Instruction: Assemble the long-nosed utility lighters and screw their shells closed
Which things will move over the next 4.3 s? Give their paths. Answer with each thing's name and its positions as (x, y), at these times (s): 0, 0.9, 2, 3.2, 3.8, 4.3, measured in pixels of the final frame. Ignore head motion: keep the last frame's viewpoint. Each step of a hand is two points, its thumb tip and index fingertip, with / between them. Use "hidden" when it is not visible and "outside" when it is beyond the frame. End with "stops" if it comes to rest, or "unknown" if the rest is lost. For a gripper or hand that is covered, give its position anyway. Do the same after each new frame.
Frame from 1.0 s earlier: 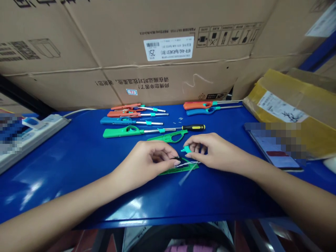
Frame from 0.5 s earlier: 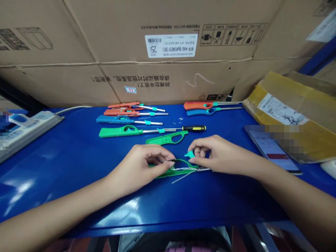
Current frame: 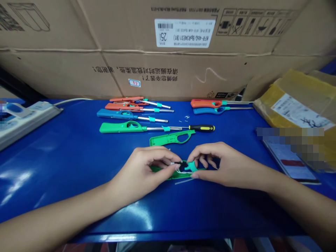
teal lighter trigger: (192, 167) (187, 165) (186, 164) (185, 169) stops
metal lighter nozzle tube with teal collar: (227, 167) (227, 167) (227, 167) (241, 164) (217, 172) hidden
left hand: (179, 167)/(183, 165) (183, 165)/(184, 160) (179, 163)/(182, 161) (177, 179)/(186, 165) (177, 181)/(184, 172) (177, 180)/(182, 175)
right hand: (192, 175)/(189, 166) (186, 171)/(182, 166) (185, 170)/(184, 165) (183, 174)/(183, 169) (196, 172)/(198, 178) (197, 170)/(197, 177)

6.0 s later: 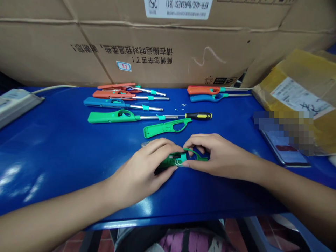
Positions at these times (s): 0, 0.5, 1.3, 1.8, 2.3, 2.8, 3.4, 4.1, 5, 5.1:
metal lighter nozzle tube with teal collar: hidden hidden hidden hidden hidden (213, 161) (216, 156) (219, 151) (223, 150) (218, 148)
left hand: (175, 165)/(184, 155) (177, 159)/(181, 155) (178, 160)/(181, 160) (178, 162)/(184, 151) (178, 165)/(187, 153) (175, 160)/(181, 147) (174, 152)/(183, 147) stops
right hand: (185, 163)/(184, 155) (185, 161)/(185, 158) (182, 162)/(183, 158) (184, 163)/(185, 160) (186, 166)/(186, 163) (187, 146)/(188, 146) (189, 153)/(187, 141) (210, 156)/(208, 158) (209, 151)/(205, 156) (208, 151)/(206, 155)

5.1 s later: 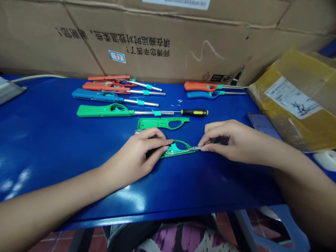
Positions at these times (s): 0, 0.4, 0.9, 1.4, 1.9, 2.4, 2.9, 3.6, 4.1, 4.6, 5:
metal lighter nozzle tube with teal collar: (213, 145) (217, 143) (215, 143) (197, 147) (195, 151) (195, 151) (219, 150) (197, 154) (196, 154) (197, 156) (202, 153)
right hand: (203, 148)/(201, 151) (202, 146)/(206, 149) (195, 150)/(198, 146) (199, 149)/(202, 154) (205, 154)/(197, 154) (201, 153)/(199, 156) (201, 151)/(197, 151) (208, 156)/(197, 157) (212, 153)/(195, 154) (207, 158)/(201, 162) (204, 160)/(196, 155)

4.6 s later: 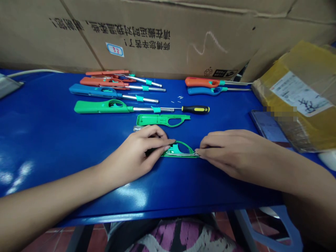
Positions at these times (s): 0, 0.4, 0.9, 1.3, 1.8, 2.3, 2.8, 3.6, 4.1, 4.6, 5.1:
green lighter shell base: (169, 154) (168, 152) (166, 149) (167, 149) (164, 151) (165, 151) (165, 149) stops
teal lighter trigger: (175, 149) (175, 147) (172, 144) (174, 144) (176, 146) (176, 146) (176, 146) (174, 144) (173, 143) (175, 142) (176, 142)
metal lighter nozzle tube with teal collar: (197, 154) (202, 151) (211, 142) (198, 145) hidden hidden hidden (239, 141) (236, 138) (238, 137) (239, 137)
clear lighter gas tank: (138, 128) (138, 128) (138, 128) (138, 128) (138, 128) (138, 128) (138, 128) (144, 130) (149, 129) (155, 140) (156, 133)
left hand: (167, 147)/(179, 143) (167, 145)/(177, 143) (166, 142)/(175, 138) (165, 144)/(175, 137) (168, 152)/(173, 152) (167, 153)/(174, 153) (164, 158)/(171, 153) (139, 137)/(141, 129) (142, 132)/(150, 124) (149, 146)/(157, 140) (154, 144)/(160, 131)
right hand: (208, 157)/(201, 161) (204, 159)/(196, 154) (206, 166)/(193, 149) (200, 159)/(190, 145) (192, 150)/(190, 153) (191, 148)/(189, 151) (191, 147)/(189, 151) (177, 153)/(174, 150) (180, 148)/(179, 150) (183, 145)/(180, 148) (186, 142)/(184, 147)

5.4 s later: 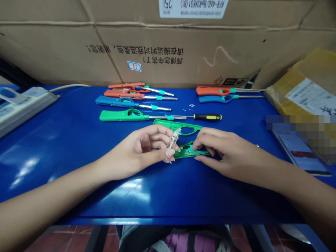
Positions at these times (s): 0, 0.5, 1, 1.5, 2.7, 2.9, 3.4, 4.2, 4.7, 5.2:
metal lighter nozzle tube with teal collar: (257, 146) (258, 146) (257, 146) hidden (251, 148) (251, 148) (251, 150) (251, 150) (251, 150) (253, 149)
clear lighter gas tank: (174, 140) (172, 142) (163, 143) (164, 148) (170, 154) stops
left hand: (174, 153)/(177, 140) (174, 155)/(180, 132) (172, 147)/(180, 140) (175, 153)/(176, 145) (180, 159)/(183, 153) (180, 160)/(183, 154) (181, 159)/(183, 154) (182, 160)/(183, 155) (183, 161)/(184, 157) (182, 161)/(185, 151)
right hand: (199, 156)/(196, 154) (201, 152)/(197, 153) (203, 152)/(195, 154) (198, 152)/(196, 156) (193, 155)/(191, 159) (193, 156)/(190, 159) (192, 155)/(190, 160) (191, 157)/(190, 162) (190, 157)/(189, 162) (193, 155)/(191, 158)

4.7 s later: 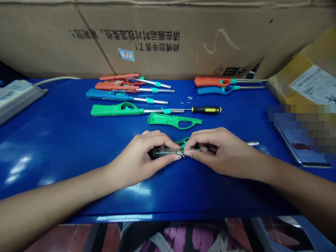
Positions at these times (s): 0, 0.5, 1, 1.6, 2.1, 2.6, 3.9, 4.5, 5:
green lighter shell base: (181, 146) (182, 146) (181, 148) (181, 148) (179, 149) (179, 153) (177, 151) stops
metal lighter nozzle tube with teal collar: (253, 143) (256, 143) (254, 144) (253, 144) (259, 145) (267, 148) (262, 145) stops

